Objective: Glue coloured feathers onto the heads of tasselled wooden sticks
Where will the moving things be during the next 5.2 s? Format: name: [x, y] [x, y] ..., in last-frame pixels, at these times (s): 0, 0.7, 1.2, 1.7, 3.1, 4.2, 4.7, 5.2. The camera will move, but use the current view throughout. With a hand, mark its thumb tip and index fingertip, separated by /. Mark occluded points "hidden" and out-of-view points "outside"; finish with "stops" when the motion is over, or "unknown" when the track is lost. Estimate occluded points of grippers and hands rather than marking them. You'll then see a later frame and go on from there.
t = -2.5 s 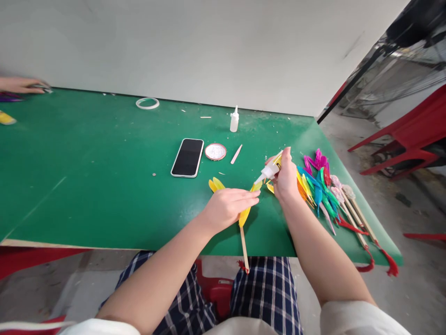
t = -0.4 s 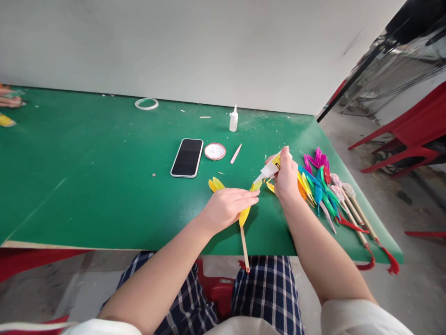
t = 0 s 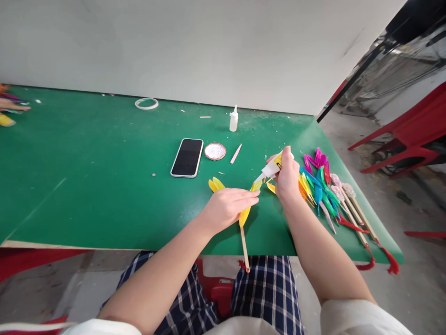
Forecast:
white glue bottle with yellow label: [274, 167] [276, 165] [275, 168] [275, 169] [277, 156] [259, 156] [284, 166] [278, 168]
yellow feather: [245, 212] [244, 214] [244, 214] [244, 214] [235, 199] [222, 180] [241, 179] [244, 183]
left hand: [250, 204]/[261, 202] [250, 204]/[261, 202] [250, 204]/[261, 202] [250, 204]/[261, 202] [241, 193]/[250, 188] [225, 178]/[222, 175] [235, 194]/[243, 194] [240, 197]/[246, 197]
right hand: [289, 147]/[270, 162] [294, 147]/[274, 160] [288, 151]/[272, 163] [290, 152]/[271, 163] [282, 147]/[279, 156] [261, 160]/[261, 154] [307, 148]/[290, 160] [289, 154]/[283, 164]

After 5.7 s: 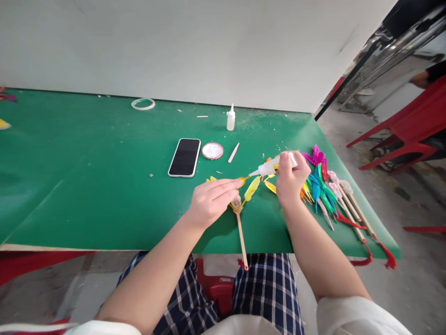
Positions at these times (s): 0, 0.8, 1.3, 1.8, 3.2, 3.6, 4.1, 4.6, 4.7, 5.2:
white glue bottle with yellow label: [274, 166] [275, 145] [252, 162] stops
yellow feather: [240, 181] [223, 172] [217, 177] [219, 173] [225, 187] stops
left hand: [234, 193]/[241, 195] [220, 174]/[223, 161] [217, 173]/[215, 156] [218, 169]/[216, 153] [225, 179]/[226, 169] [225, 177]/[226, 169] [225, 177]/[223, 163] [226, 182]/[225, 165] [226, 181]/[225, 165] [218, 170]/[218, 162]
right hand: [284, 152]/[279, 162] [280, 147]/[277, 149] [248, 171]/[251, 159] [268, 169]/[281, 140] [249, 205]/[236, 208] [249, 205]/[235, 209] stops

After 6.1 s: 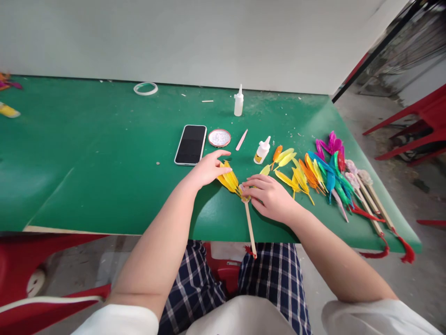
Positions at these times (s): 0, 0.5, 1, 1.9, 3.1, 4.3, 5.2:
left hand: [232, 169]/[232, 155] [234, 170]/[233, 156] [233, 170]/[233, 156] [234, 170]/[234, 157] [235, 164]/[235, 152] [227, 177]/[227, 158] [233, 172]/[229, 150]

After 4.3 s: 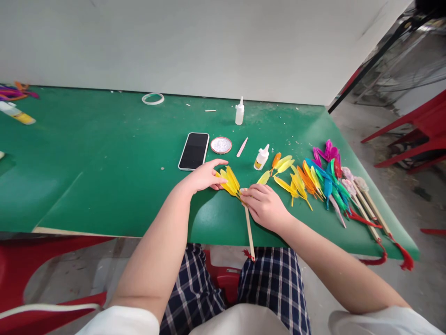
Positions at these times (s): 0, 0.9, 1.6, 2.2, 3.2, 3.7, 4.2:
left hand: [229, 182]/[229, 164] [234, 178]/[230, 157] [234, 175]/[233, 164] [235, 172]/[237, 157] [238, 173]/[240, 159] stops

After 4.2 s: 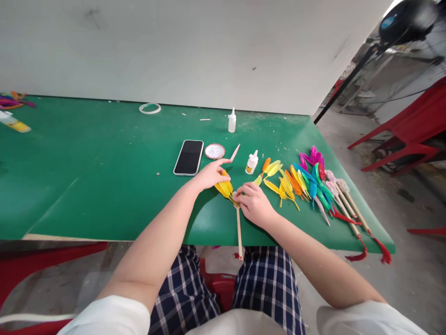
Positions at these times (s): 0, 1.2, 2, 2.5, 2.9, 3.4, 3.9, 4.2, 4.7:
orange feather: hidden hidden [296, 182] [300, 180] [300, 180] [319, 175] [301, 184] [299, 181] [308, 176]
right hand: [239, 199]/[233, 203] [241, 199]/[235, 204] [298, 192]/[302, 188] [310, 191]/[309, 191] [305, 191]/[307, 190] [321, 188]/[318, 190] [308, 188]/[308, 193] [305, 191]/[306, 194] [312, 191]/[314, 184]

